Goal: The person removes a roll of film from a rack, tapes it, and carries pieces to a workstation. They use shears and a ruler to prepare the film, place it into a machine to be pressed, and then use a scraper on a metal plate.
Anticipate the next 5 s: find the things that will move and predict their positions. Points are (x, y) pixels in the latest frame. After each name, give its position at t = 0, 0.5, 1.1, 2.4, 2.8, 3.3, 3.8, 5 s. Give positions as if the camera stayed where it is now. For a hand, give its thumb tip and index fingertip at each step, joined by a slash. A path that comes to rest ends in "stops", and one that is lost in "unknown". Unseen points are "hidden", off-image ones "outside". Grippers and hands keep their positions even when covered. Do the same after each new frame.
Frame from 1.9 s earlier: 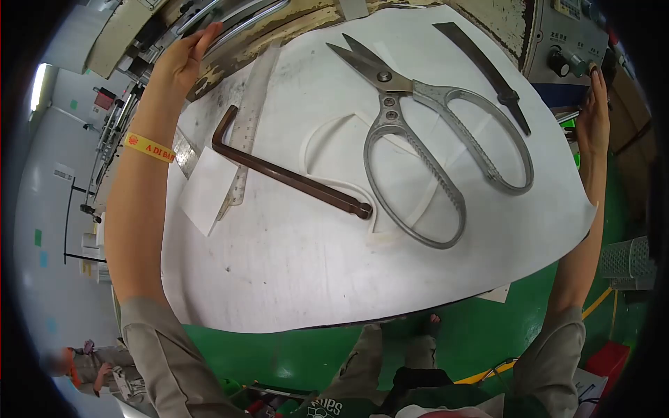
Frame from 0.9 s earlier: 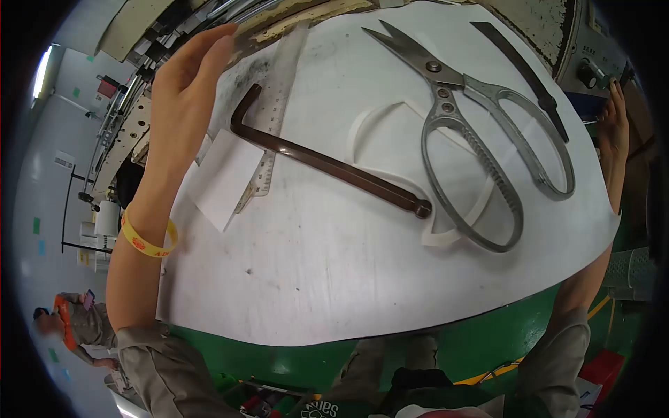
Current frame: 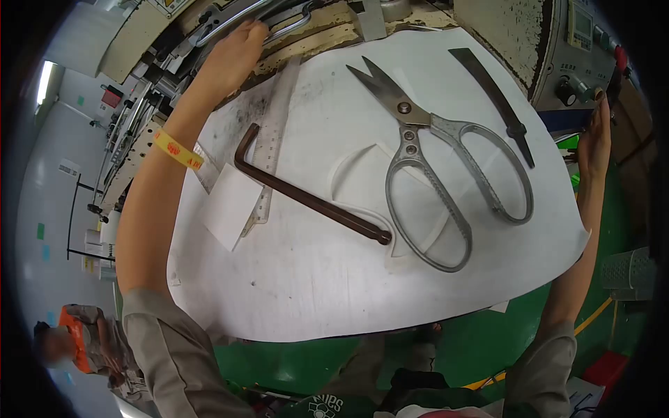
white die-cut film sheet: hidden hidden hidden hidden hidden hidden (204, 41) (240, 387)
left hand: (263, 24)/(258, 27) (277, 12)/(272, 17) (260, 14)/(255, 9) (197, 303)/(171, 261) (193, 78)/(190, 59) (221, 20)/(237, 18) (157, 127)/(172, 112) (214, 359)/(232, 350)
right hand: (606, 105)/(599, 87) (608, 105)/(598, 88) (604, 103)/(599, 89) (625, 116)/(613, 103) (302, 8)/outside (260, 9)/(269, 3) (243, 40)/(257, 9) outside/(248, 409)

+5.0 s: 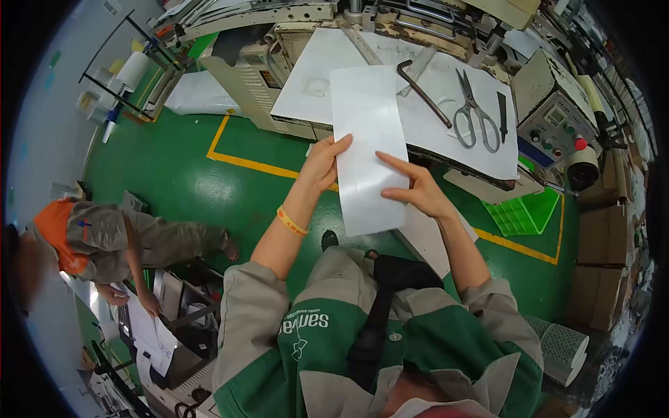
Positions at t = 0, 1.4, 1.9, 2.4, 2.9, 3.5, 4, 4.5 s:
white die-cut film sheet: (369, 149) (369, 152) (362, 151) (344, 156) (348, 175) (349, 187) (420, 181) (539, 222)
small white film cutout: hidden (378, 189) (412, 147) (310, 137) (301, 145) (305, 156) (390, 143) hidden
small white film cutout: hidden (374, 153) (368, 130) (363, 183) (368, 209) (371, 217) (431, 243) (538, 244)
left hand: (349, 135)/(357, 138) (353, 170)/(364, 169) (351, 176)/(357, 176) (320, 148)/(331, 144) (311, 152)/(325, 146) (317, 163)/(330, 157) (402, 152)/(408, 150) (541, 206)/(537, 201)
right hand: (387, 195)/(380, 156) (405, 169)/(396, 158) (417, 154)/(413, 147) (375, 184)/(377, 143) (378, 209)/(366, 176) (380, 214)/(369, 184) (431, 253)/(427, 215) (543, 252)/(537, 246)

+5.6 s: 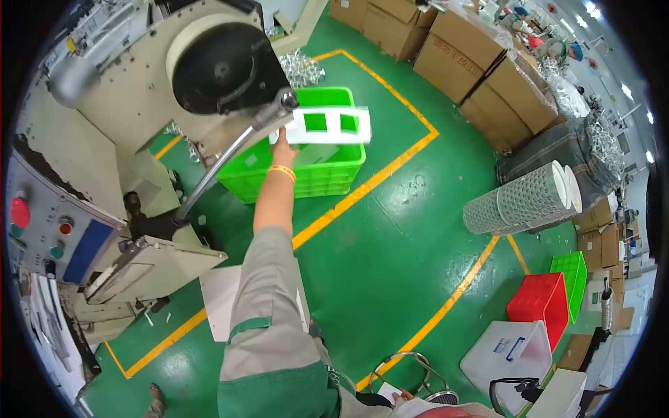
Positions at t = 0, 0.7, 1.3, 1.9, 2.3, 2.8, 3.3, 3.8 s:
small white film cutout: (390, 393) outside hidden hidden hidden hidden hidden hidden
left hand: (289, 123)/(289, 133) outside unknown
right hand: (394, 395)/(398, 388) outside (48, 330)/(45, 309) unknown

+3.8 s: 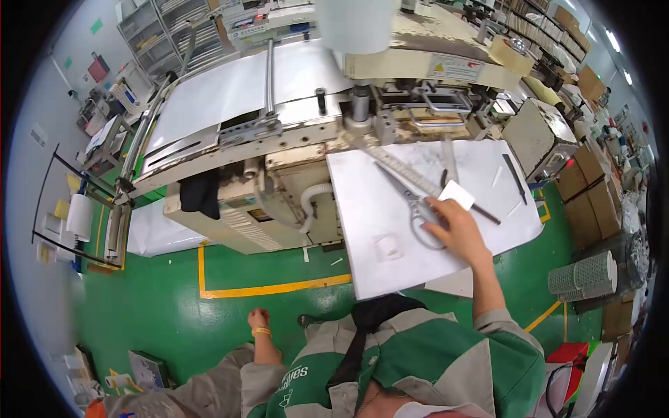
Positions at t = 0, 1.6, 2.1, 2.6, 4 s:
metal die plate with handle: (444, 98) (444, 98) (444, 98) (444, 98) (428, 107)
metal T-handle screw: hidden hidden (469, 41) (481, 34) (479, 32)

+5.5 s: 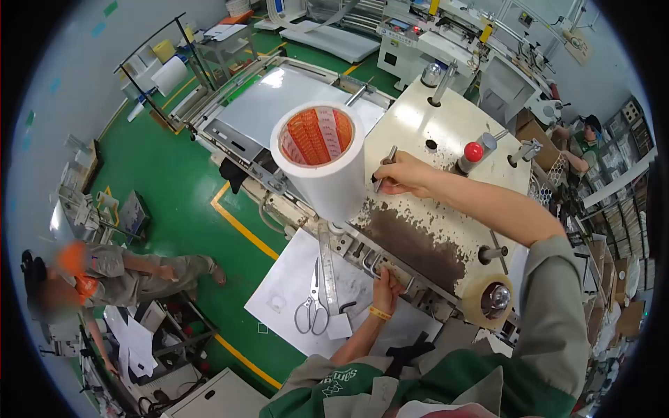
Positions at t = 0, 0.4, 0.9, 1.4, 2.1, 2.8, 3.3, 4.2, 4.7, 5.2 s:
metal die plate with handle: (389, 266) (390, 269) (391, 275) (356, 324) (344, 338) (344, 338) (343, 334) (302, 407) (275, 400) (263, 360)
left hand: (382, 266)/(389, 282) (355, 272)/(340, 266) (367, 287)/(378, 296) (295, 376)/(307, 383) (261, 358)/(259, 351) (246, 359)/(251, 352) (308, 321)/(321, 318) (281, 387)/(295, 389) (281, 377)/(298, 372) (240, 377)/(242, 362)
right hand: (376, 170)/(382, 174) (389, 177)/(378, 172) (406, 188)/(388, 169) (439, 367)/(432, 360) (334, 366)/(325, 356) (379, 339)/(386, 325) (400, 338)/(392, 328) outside (228, 417)/(241, 411) (230, 364)/(238, 362)

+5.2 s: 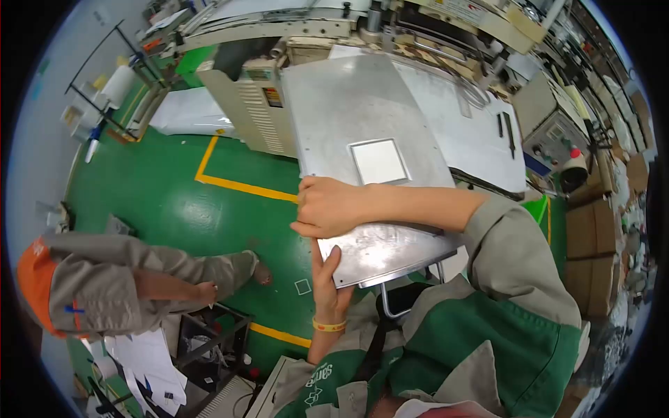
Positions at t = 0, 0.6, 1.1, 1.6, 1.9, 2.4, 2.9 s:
dark flat metal scraper: (500, 125) (500, 125) (500, 125) (500, 125) (501, 126) (518, 126) (449, 156)
steel ruler: (429, 70) (431, 68) (438, 86) (465, 117) stops
metal die plate with handle: (371, 167) (389, 165) (390, 164) (397, 146) (396, 146) (403, 148) (399, 145)
left hand: (335, 250)/(326, 224) (358, 252)/(339, 226) (361, 249)/(339, 222) (366, 224)/(346, 198) (366, 219)/(349, 198) (403, 170)/(369, 121) (402, 159)/(388, 106)
right hand: (308, 226)/(320, 220) (462, 81)/(459, 69) (466, 103)/(460, 95) (497, 104)/(496, 104) (499, 116)/(506, 115) (521, 131)/(518, 122) (472, 164)/(459, 152)

